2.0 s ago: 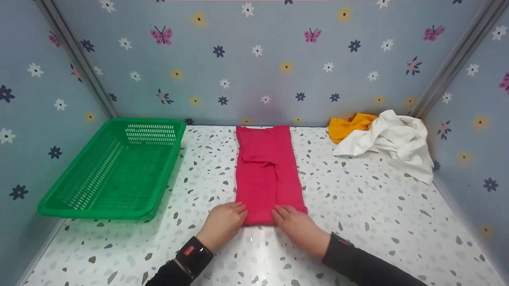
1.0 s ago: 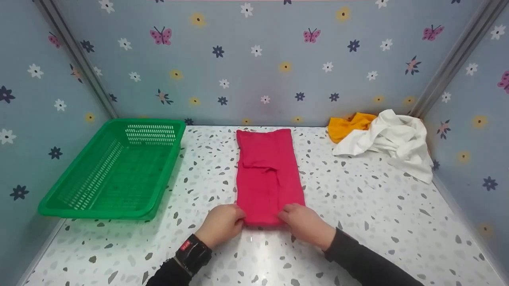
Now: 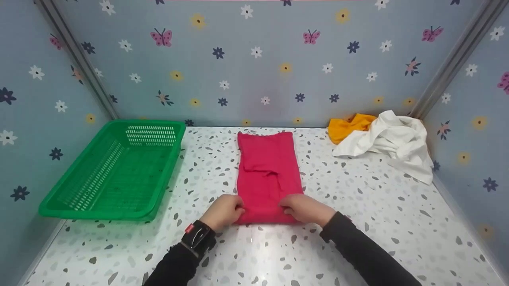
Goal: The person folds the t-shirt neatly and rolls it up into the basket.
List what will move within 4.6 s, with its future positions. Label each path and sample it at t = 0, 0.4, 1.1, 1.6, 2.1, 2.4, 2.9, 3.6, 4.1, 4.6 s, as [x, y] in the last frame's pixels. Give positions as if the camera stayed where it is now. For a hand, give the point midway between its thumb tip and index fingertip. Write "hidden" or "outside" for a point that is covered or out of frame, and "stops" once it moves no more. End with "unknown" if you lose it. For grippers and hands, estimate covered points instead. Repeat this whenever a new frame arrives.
left hand: [238, 207] [237, 207] [237, 206] [237, 207] [237, 205] [240, 206] [237, 210] [238, 211] [240, 217] unknown
right hand: [279, 209] [277, 207] [267, 205] [269, 217] [270, 218] [271, 218] [270, 215] [273, 207] [279, 215] [280, 212]

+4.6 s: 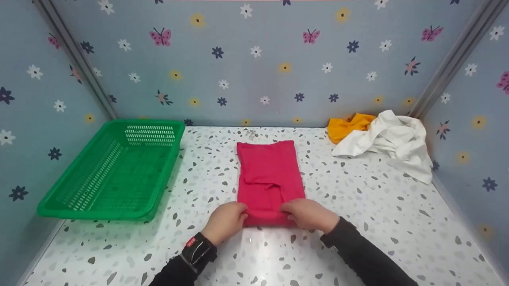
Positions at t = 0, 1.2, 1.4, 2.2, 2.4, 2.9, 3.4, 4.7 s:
right hand: [279, 212] [274, 205] [269, 210] [272, 216] [272, 215] [272, 213] [274, 208] [280, 214]

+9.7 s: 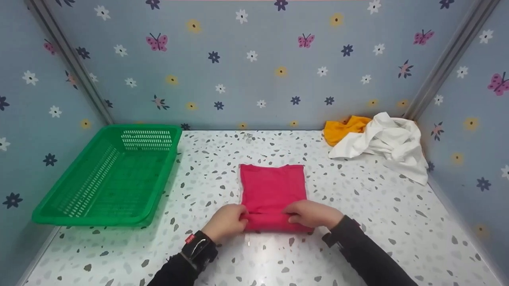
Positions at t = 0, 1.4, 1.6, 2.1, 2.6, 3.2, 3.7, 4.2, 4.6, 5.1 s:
right hand: [280, 217] [278, 223] [278, 223] [278, 224] [279, 220] [281, 215] [282, 216] [281, 209] [280, 204] [278, 204]

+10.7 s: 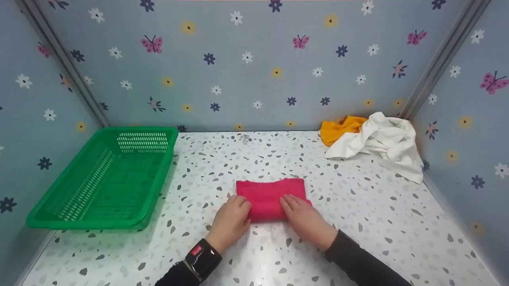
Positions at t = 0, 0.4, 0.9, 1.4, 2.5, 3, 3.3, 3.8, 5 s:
red t-shirt: [270, 200] [270, 200] [269, 199] [269, 206] [269, 208] [269, 208] [269, 207] [270, 207] [268, 214]

